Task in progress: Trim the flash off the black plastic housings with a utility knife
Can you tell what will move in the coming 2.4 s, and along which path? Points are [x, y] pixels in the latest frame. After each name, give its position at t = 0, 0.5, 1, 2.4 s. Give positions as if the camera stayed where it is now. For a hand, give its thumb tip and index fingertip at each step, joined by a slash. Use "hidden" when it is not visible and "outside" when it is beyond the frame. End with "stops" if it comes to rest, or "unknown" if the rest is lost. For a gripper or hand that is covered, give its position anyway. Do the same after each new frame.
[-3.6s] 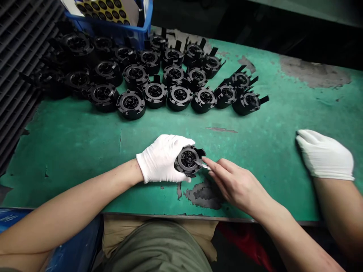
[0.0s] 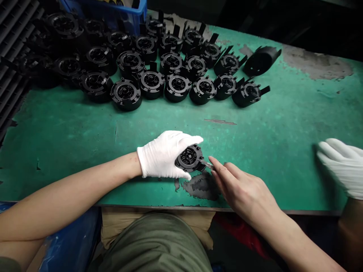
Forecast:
right hand: [215, 173]/[212, 158] [231, 177]/[214, 162] [222, 175]/[212, 160] [230, 171]/[210, 159]

